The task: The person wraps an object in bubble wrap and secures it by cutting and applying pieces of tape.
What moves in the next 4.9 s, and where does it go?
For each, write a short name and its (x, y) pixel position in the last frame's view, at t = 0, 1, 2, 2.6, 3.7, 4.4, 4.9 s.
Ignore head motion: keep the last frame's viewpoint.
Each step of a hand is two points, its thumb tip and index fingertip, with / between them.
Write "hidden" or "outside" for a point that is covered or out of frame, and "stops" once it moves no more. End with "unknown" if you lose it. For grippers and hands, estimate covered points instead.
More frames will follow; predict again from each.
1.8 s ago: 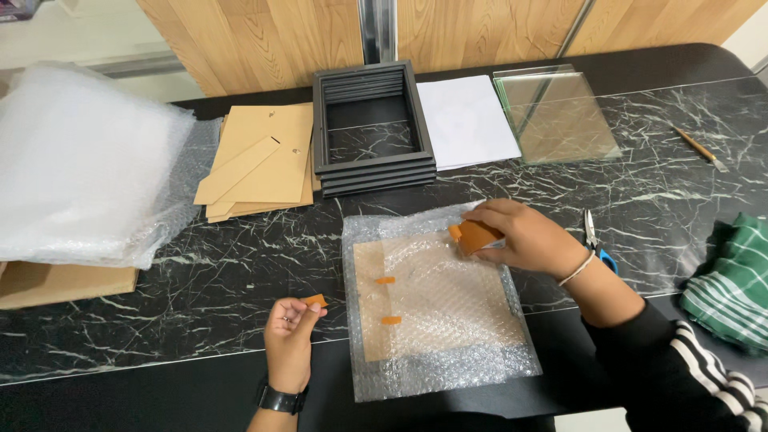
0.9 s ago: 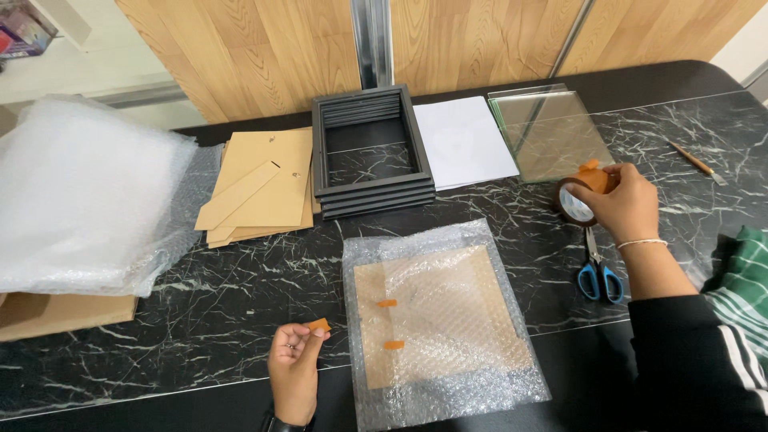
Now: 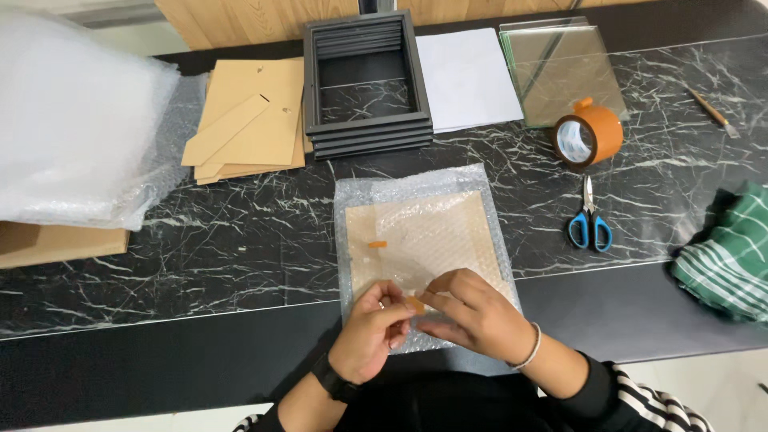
bubble-wrapped frame: (422, 250) (429, 264) (430, 267) (433, 263) (428, 272) stops
wide piece of orange tape: (414, 305) (443, 139) (431, 173) (439, 175) (412, 200) stops
left hand: (414, 308)/(399, 298) (386, 172)/(378, 171) (384, 199)/(398, 190) (402, 209)/(409, 198) (398, 207)/(400, 207) stops
right hand: (423, 330)/(422, 296) (441, 189)/(447, 144) (448, 186)/(439, 174) (438, 186)/(438, 176) (415, 198)/(420, 195) (416, 197)/(418, 192) (413, 195)/(411, 195)

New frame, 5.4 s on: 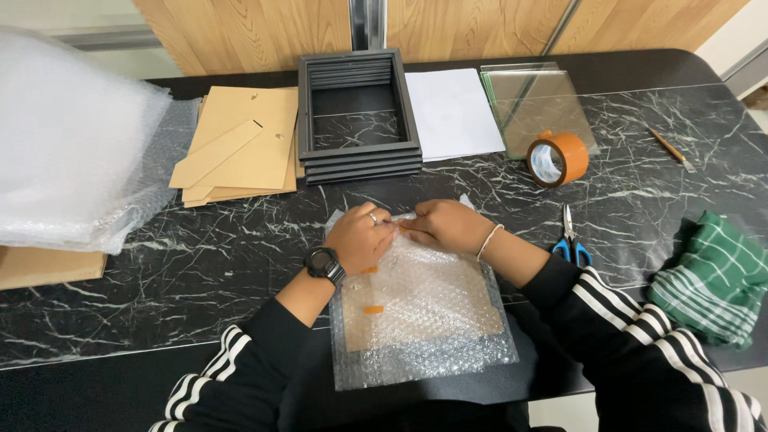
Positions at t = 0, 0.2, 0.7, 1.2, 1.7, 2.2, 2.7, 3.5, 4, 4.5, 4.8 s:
orange tape roll: (557, 160) (557, 160) (557, 160) (557, 160) (557, 160) (557, 160) (557, 160) (557, 160) (539, 171) (454, 324) (449, 316)
left hand: (393, 232)/(391, 232) (391, 231)/(389, 231) (396, 242)/(397, 226) (409, 225)/(403, 220) (411, 225)/(413, 209) (354, 234)/(358, 222) (338, 253)/(348, 232) (354, 294)/(352, 266) (396, 358)/(394, 328) (428, 311)/(428, 296) (411, 303)/(415, 297)
right hand: (408, 233)/(403, 226) (410, 229)/(405, 222) (445, 216)/(437, 199) (555, 138)/(585, 131) (510, 168)/(519, 153) (453, 217)/(448, 210) (456, 243)/(454, 217) (568, 149)/(606, 124) (543, 193)/(553, 157) (465, 358)/(457, 317) (461, 355)/(453, 312)

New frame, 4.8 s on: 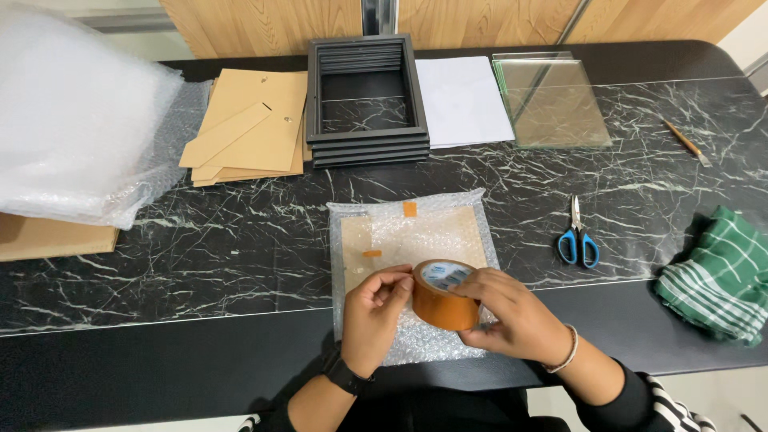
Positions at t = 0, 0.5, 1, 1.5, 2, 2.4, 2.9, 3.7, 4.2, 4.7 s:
orange tape roll: (446, 295) (466, 299) (479, 318) (482, 318) (464, 285) (454, 276) (456, 260) (466, 257) (456, 277) (467, 267)
left hand: (409, 282)/(413, 277) (425, 293)/(416, 298) (430, 309)/(411, 317) (438, 311)/(458, 304) (447, 298)/(445, 268) (457, 298)/(435, 251) (449, 290)/(424, 268) (422, 302)/(435, 315) (426, 300)/(416, 310) (460, 298)/(437, 294)
right hand: (456, 333)/(451, 291) (490, 323)/(476, 286) (507, 334)/(489, 297) (503, 333)/(497, 301) (482, 312)/(474, 271) (450, 307)/(452, 266) (443, 289)/(450, 248) (441, 282)/(441, 253) (446, 298)/(446, 262) (454, 294)/(457, 254)

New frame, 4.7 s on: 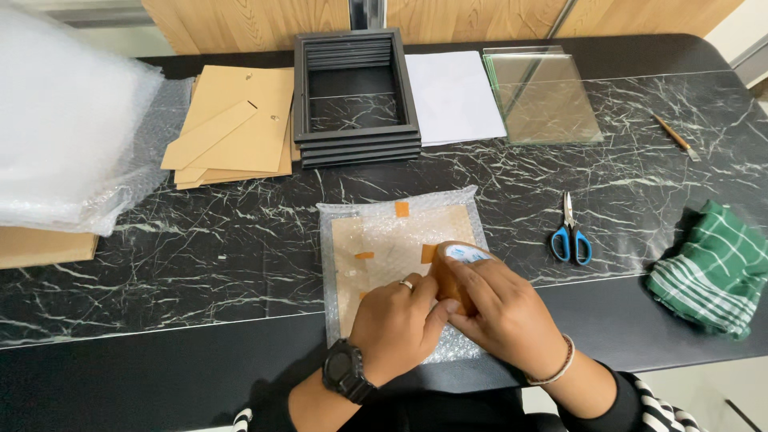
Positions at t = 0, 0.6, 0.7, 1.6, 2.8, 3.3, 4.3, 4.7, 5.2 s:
orange tape roll: (458, 271) (465, 283) (469, 284) (477, 266) (467, 287) (527, 281) (606, 272) (589, 276) (603, 283)
blue-handled scissors: (570, 233) (570, 233) (570, 233) (570, 233) (570, 233) (570, 233) (562, 230) (616, 235) (510, 355)
left hand: (451, 302)/(428, 299) (422, 290)/(402, 309) (425, 290)/(405, 309) (407, 262)/(447, 252) (405, 276)/(397, 285) (456, 275)/(464, 272) (516, 256)/(507, 253) (507, 263)/(496, 257) (488, 274)/(485, 270)
right hand: (445, 299)/(448, 259) (469, 318)/(462, 272) (476, 322)/(469, 276) (479, 305)/(469, 259) (486, 321)/(479, 272) (542, 314)/(530, 266) (550, 243)/(574, 246) (598, 257)/(613, 254) (502, 360)/(482, 381)

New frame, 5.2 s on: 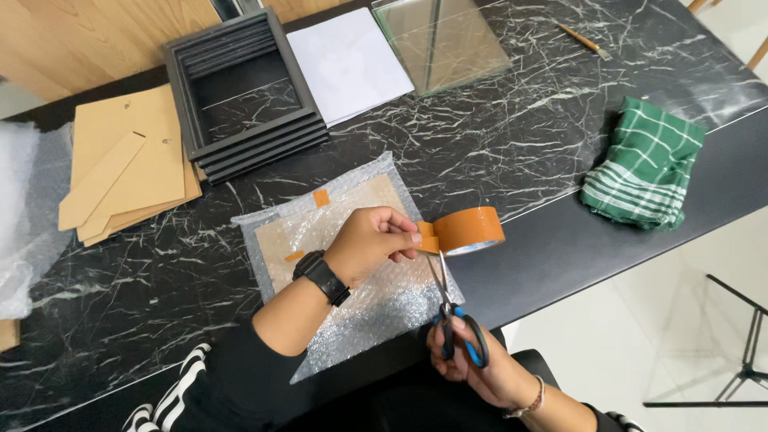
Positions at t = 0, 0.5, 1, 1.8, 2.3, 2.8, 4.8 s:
orange tape roll: (468, 230) (518, 214) (508, 211) (502, 214) (410, 153) stops
blue-handled scissors: (451, 313) (431, 284) (427, 275) (427, 274) (423, 273) (603, 181) (538, 179)
narrow piece of orange tape: hidden hidden hidden (405, 237) (400, 238) (349, 268) (303, 292)
left hand: (419, 238)/(416, 234) (412, 230)/(401, 229) (403, 232)/(393, 228) (405, 233)/(395, 229) (401, 232)/(391, 227) (353, 268)/(352, 267) (299, 297)/(323, 303)
right hand: (453, 317)/(442, 343) (429, 282)/(414, 316) (423, 274)/(415, 314) (426, 272)/(418, 309) (421, 273)/(417, 310) (582, 192)/(596, 221) unknown

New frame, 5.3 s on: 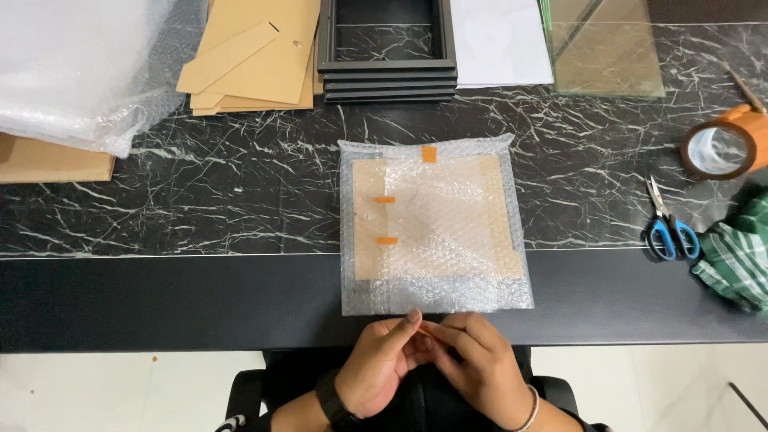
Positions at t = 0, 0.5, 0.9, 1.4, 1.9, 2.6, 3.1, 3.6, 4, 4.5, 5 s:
narrow piece of orange tape: (422, 329) (506, 289) (446, 309) (428, 309) (437, 298) (447, 274) (454, 256) (453, 249) (442, 259) (433, 270) (434, 266)
left hand: (416, 312)/(438, 330) (414, 322)/(411, 296) (410, 307)/(413, 298) (421, 319)/(410, 302) (409, 300)/(408, 304) (415, 294)/(421, 280) (413, 288)/(403, 271) (414, 300)/(414, 284) (419, 283)/(424, 271) (425, 278)/(422, 279) (425, 277)/(420, 280)
right hand: (429, 344)/(430, 324) (504, 292)/(501, 292) (447, 311)/(453, 311) (433, 305)/(437, 303) (433, 309)/(442, 304) (469, 298)/(460, 289) (457, 277)/(461, 258) (454, 273)/(461, 255) (461, 276)/(458, 265) (434, 274)/(446, 270) (434, 272)/(446, 261)

